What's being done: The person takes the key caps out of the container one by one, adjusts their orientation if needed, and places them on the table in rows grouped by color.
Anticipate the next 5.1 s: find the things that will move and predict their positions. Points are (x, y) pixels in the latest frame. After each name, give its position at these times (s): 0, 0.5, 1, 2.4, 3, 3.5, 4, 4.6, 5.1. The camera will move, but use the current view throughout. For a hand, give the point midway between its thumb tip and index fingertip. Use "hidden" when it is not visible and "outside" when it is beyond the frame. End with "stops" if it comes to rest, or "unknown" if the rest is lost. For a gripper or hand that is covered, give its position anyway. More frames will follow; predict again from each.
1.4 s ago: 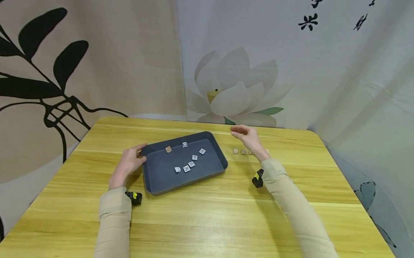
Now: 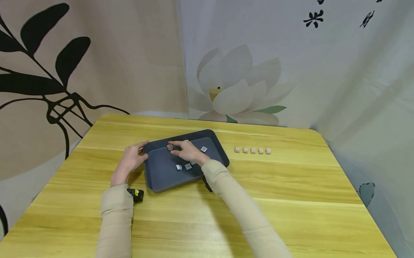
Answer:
pink key cap: (170, 147) (174, 151) hidden (259, 141) (278, 150) stops
right hand: (166, 147) (168, 154) (176, 150) (255, 140) (273, 149) (272, 150) (272, 151) (272, 144) (227, 140)

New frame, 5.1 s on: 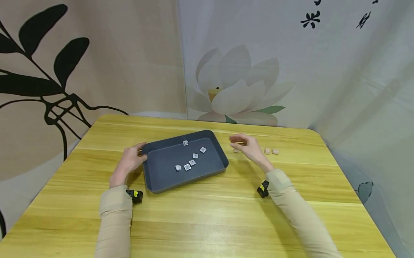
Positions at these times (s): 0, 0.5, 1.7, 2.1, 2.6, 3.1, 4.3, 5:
white key cap: (192, 163) (192, 163) (192, 162) (199, 152) (221, 149) (234, 154) (236, 159) (236, 159)
right hand: (226, 141) (192, 154) (186, 161) (194, 151) (217, 147) (230, 154) (233, 159) (216, 141)

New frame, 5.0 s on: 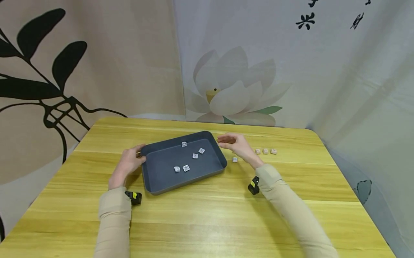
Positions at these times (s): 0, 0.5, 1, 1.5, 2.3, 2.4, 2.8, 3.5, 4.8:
white key cap: (195, 156) (195, 156) (194, 156) (196, 156) (214, 147) (220, 146) (232, 149) (245, 156) (243, 160)
right hand: (214, 142) (192, 150) (188, 154) (190, 155) (210, 145) (215, 144) (227, 148) (241, 155) (239, 155)

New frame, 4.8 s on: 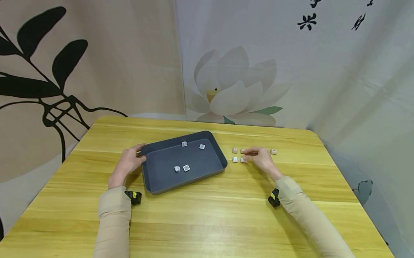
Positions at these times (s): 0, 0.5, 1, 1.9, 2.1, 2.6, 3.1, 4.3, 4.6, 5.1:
white key cap: (186, 168) (186, 168) (186, 168) (186, 168) (187, 168) (197, 159) (221, 152) (256, 155) (255, 157) (253, 160)
right hand: (239, 155) (212, 148) (184, 161) (180, 168) (180, 167) (192, 157) (217, 149) (253, 153) (251, 156) (249, 158)

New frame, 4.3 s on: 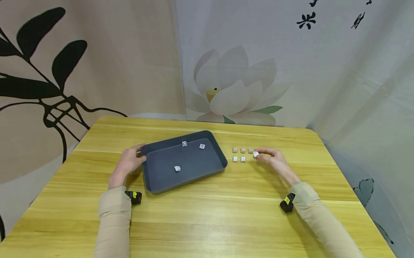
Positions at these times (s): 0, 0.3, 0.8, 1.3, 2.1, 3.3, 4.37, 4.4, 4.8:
right hand: (252, 153) (251, 156) (249, 158) (248, 159) (245, 149) (176, 159) (171, 168) (171, 168) (175, 164)

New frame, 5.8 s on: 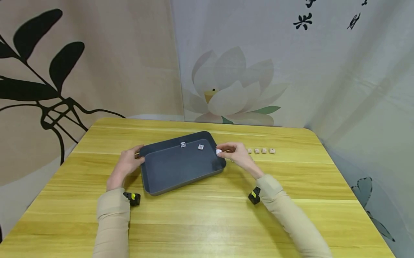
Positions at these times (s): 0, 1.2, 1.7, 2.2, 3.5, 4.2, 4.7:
white key cap: (219, 152) (258, 158) stops
right hand: (214, 151) (252, 157) (252, 160) (253, 160) (212, 140) (195, 142) (194, 146)

